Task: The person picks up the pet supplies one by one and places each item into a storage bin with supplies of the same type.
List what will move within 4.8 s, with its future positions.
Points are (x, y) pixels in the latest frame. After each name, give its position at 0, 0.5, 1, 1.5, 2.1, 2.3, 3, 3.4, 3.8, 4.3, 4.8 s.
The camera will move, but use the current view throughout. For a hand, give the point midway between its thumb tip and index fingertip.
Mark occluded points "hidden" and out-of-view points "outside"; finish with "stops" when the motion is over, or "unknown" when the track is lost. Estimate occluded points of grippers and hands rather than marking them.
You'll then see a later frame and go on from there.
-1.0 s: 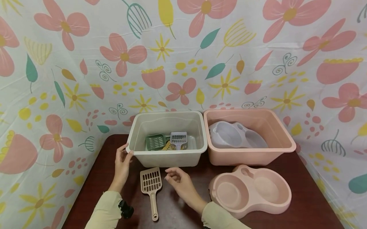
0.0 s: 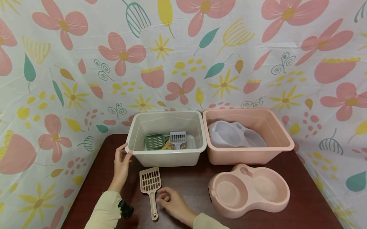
beige slotted litter scoop: (151, 185) (151, 185) (151, 185) (152, 185) (155, 183) (157, 183) (157, 183) (157, 182) (158, 182) (163, 180) (165, 178)
right hand: (163, 196) (161, 201) (159, 201) (160, 199) (166, 199) (168, 199) (169, 202) (169, 201) (170, 202) (174, 200) (176, 199)

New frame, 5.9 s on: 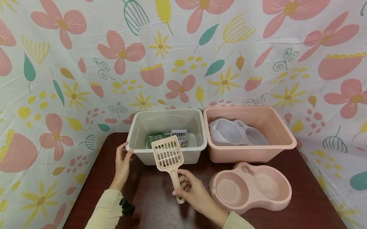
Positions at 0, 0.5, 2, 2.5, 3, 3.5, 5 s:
beige slotted litter scoop: (170, 161) (172, 152) (174, 134) (175, 129) (179, 126) (178, 126) (165, 137)
right hand: (180, 182) (181, 172) (182, 150) (183, 144) (187, 139) (187, 137) (200, 132)

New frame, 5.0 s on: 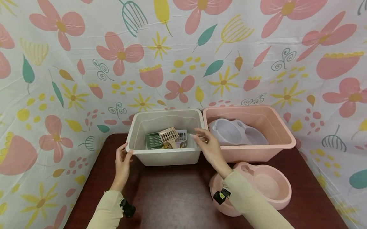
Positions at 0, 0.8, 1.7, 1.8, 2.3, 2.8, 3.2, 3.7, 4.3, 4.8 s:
right hand: (200, 133) (218, 135) (239, 138) (241, 139) (251, 140) (266, 141) (279, 141) (293, 141) (305, 143) (301, 142)

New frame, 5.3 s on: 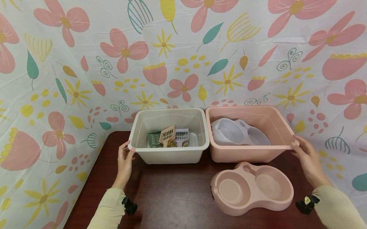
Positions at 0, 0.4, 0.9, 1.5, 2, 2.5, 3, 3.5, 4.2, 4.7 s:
left hand: (137, 145) (137, 145) (136, 145) (138, 157) (164, 167) (193, 181) (207, 185) (215, 185) (222, 182) (224, 182)

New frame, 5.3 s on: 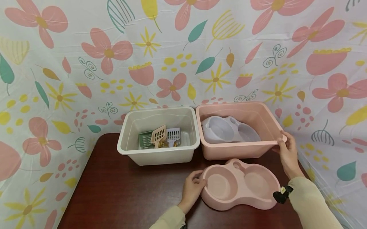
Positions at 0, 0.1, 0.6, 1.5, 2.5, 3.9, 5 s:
pink double pet bowl: (240, 184) (239, 185) (234, 186) (222, 185) (219, 177) (217, 140) (231, 119)
left hand: (211, 176) (210, 176) (204, 176) (186, 175) (179, 165) (180, 131) (200, 109)

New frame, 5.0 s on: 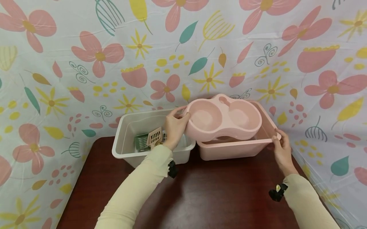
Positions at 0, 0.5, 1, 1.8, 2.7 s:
pink double pet bowl: (225, 118) (230, 120) (234, 125) stops
left hand: (194, 109) (204, 109) (210, 113) (210, 116) unknown

